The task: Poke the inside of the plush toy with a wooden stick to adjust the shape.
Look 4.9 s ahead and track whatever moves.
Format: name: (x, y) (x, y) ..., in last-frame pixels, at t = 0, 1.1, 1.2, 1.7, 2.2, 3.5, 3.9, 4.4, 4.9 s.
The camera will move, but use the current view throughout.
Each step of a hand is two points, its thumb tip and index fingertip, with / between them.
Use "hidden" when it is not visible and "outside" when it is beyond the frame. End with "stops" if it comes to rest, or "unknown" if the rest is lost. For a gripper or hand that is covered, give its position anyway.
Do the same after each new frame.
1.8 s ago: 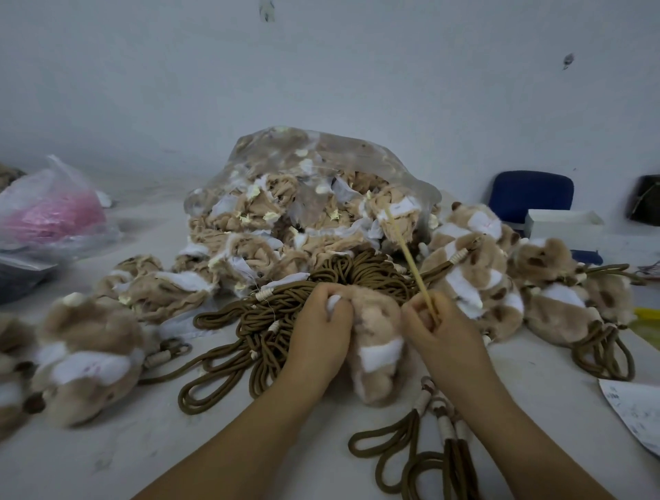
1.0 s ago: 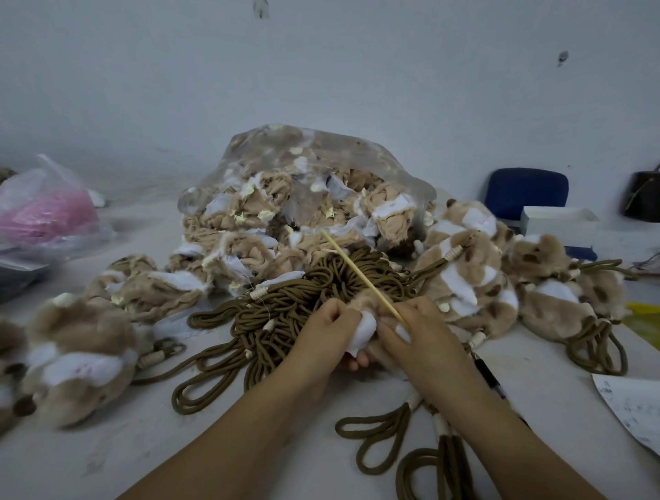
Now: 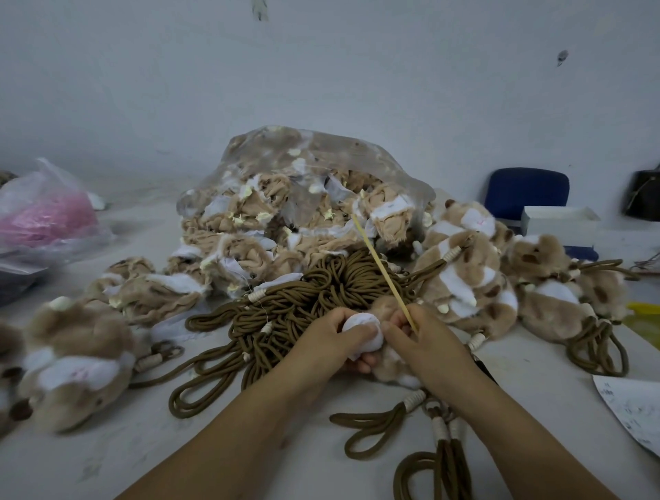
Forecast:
tan and white plush toy: (379, 338) (368, 343) (368, 344) (364, 337) (354, 332) (366, 335) (388, 327) (395, 330) (393, 338)
thin wooden stick: (384, 271) (368, 279) (365, 281) (368, 280) (321, 312) (357, 289) (439, 254) (446, 247) (427, 259)
left hand: (376, 323)/(373, 324) (360, 324)/(349, 328) (362, 325)/(350, 329) (348, 305)/(340, 316) (332, 303)/(326, 315) (359, 310)/(352, 305) (373, 296)/(354, 277) (377, 304)/(368, 319) (373, 301)/(373, 321)
right hand: (381, 321)/(390, 330) (368, 328)/(378, 336) (370, 333)/(379, 338) (366, 325)/(375, 324) (359, 348)/(377, 352) (383, 326)/(387, 339) (414, 306)/(399, 304) (413, 295)/(394, 297) (391, 308)/(387, 302)

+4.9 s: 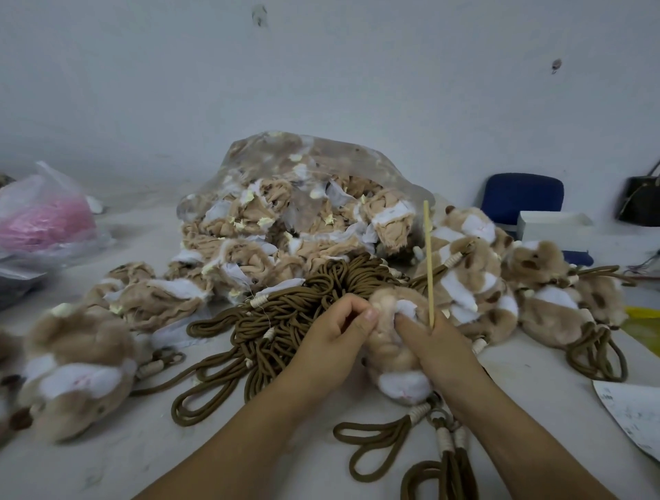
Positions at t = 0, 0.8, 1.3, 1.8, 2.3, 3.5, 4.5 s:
thin wooden stick: (429, 265) (409, 273) (397, 275) (411, 272) (399, 280) (384, 259) (400, 266)
left hand: (376, 307)/(377, 327) (372, 311)/(366, 320) (372, 313)/(375, 326) (369, 317)/(364, 326) (376, 321)/(371, 331) (374, 320)/(371, 325) (384, 339)/(366, 334)
right hand: (394, 314)/(390, 307) (387, 314)/(402, 323) (386, 319)/(404, 327) (387, 317)/(398, 318) (379, 324)/(391, 324) (380, 321)/(387, 328) (391, 318)/(385, 323)

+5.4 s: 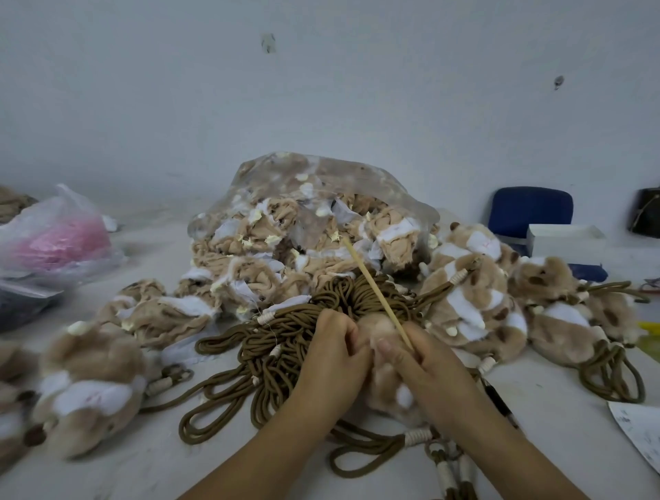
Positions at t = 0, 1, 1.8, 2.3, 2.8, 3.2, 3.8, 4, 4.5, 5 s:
tan and white plush toy: (384, 366) (336, 332) (350, 354) (344, 357) (352, 369) (348, 349) (341, 358) (345, 360) (349, 361) (362, 368)
thin wooden stick: (378, 294) (374, 310) (396, 340) (382, 330) (386, 340) (384, 331) (377, 339) (380, 342) hidden hidden
left hand: (372, 336)/(355, 343) (309, 277)/(320, 282) (371, 307)/(373, 331) (334, 281)/(361, 285) (360, 296)/(385, 321) (328, 289)/(345, 301) (317, 286)/(339, 319) (326, 284)/(337, 320) (332, 291)/(345, 333) (354, 298)/(363, 341)
right hand: (386, 341)/(386, 355) (409, 329)/(428, 362) (397, 342)/(388, 361) (409, 341)/(429, 365) (391, 347)/(413, 372) (396, 339)/(423, 372) (396, 348)/(419, 376) (392, 350)/(426, 373) (393, 347)/(423, 372) (392, 351)/(405, 378)

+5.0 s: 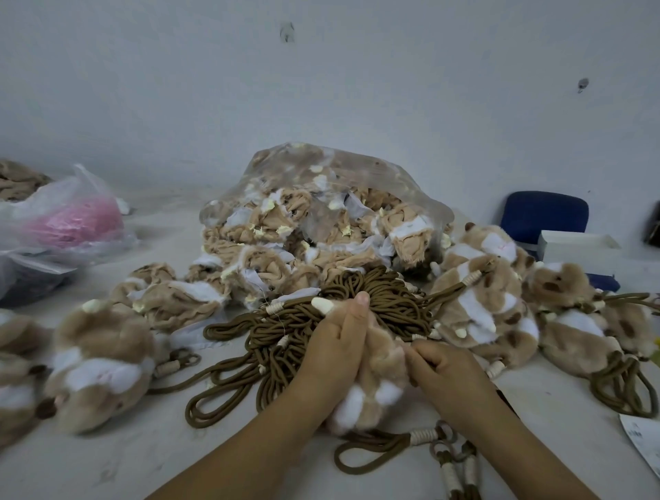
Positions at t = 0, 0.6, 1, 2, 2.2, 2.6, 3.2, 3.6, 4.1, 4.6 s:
tan and white plush toy: (371, 366) (370, 361) (357, 361) (381, 357) (395, 342) (382, 348) (404, 362) (375, 351) (374, 348) (373, 354)
thin wooden stick: hidden hidden (390, 332) (431, 339) (433, 338) (426, 336) (436, 342) (403, 330) (400, 329) (397, 327)
left hand: (367, 294)/(373, 339) (364, 294)/(376, 325) (333, 288)/(352, 332) (353, 274)/(372, 262) (415, 339)/(398, 288) (381, 310)/(388, 306) (400, 327)/(412, 336) (361, 299)/(380, 301) (363, 304)/(370, 320) (354, 293)/(371, 331)
right hand: (403, 350)/(413, 379) (406, 345)/(411, 380) (423, 340)/(445, 368) (448, 316)/(453, 363) (452, 316)/(454, 364) (437, 315)/(445, 366) (439, 319)/(444, 362) (418, 333)/(422, 363) (412, 340)/(410, 366) (411, 337)/(413, 353)

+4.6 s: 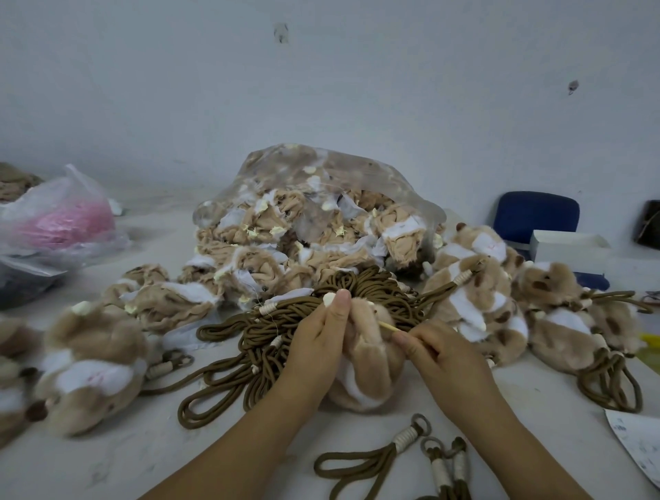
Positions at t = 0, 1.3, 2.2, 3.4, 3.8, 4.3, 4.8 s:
tan and white plush toy: (364, 354) (352, 361) (361, 359) (365, 358) (357, 355) (374, 355) (353, 323)
left hand: (345, 293)/(363, 330) (329, 289)/(363, 305) (340, 292)/(359, 322) (349, 297)/(369, 317) (332, 286)/(349, 319) (365, 303)/(380, 321) (343, 297)/(352, 301)
right hand: (403, 336)/(404, 352) (403, 342)/(410, 370) (394, 345)/(397, 368) (398, 341)/(399, 368) (404, 341)/(419, 370) (394, 334)/(406, 369) (416, 332)/(420, 365)

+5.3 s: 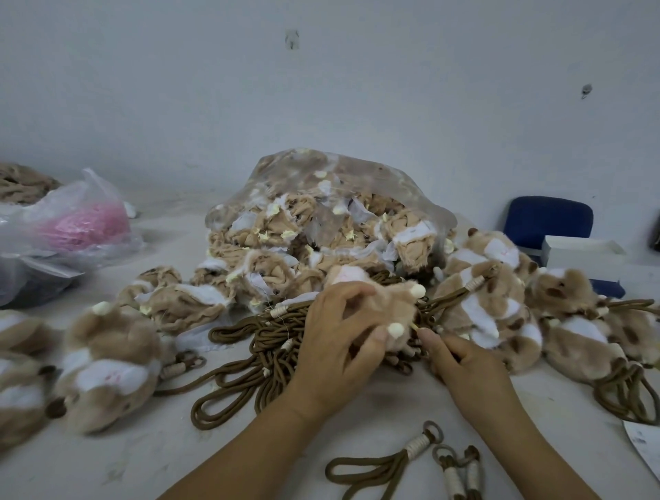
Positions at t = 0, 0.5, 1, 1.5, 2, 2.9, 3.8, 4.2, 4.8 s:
tan and white plush toy: (376, 309) (379, 323) (394, 335) (374, 321) (380, 326) (374, 327) (386, 326) (380, 323) (390, 341)
left hand: (378, 321)/(385, 320) (369, 305)/(362, 290) (369, 330)/(371, 285) (341, 305)/(346, 284) (373, 305)/(369, 291) (363, 301)/(363, 304) (386, 311)/(389, 298) (368, 296)/(367, 302) (381, 315)/(385, 326)
right hand: (427, 335)/(441, 372) (425, 338)/(439, 371) (424, 340)/(434, 373) (427, 337)/(443, 370) (423, 339)/(443, 370) (422, 340)/(449, 368) (413, 339)/(422, 371) (424, 338)/(438, 372) (424, 346)/(452, 374)

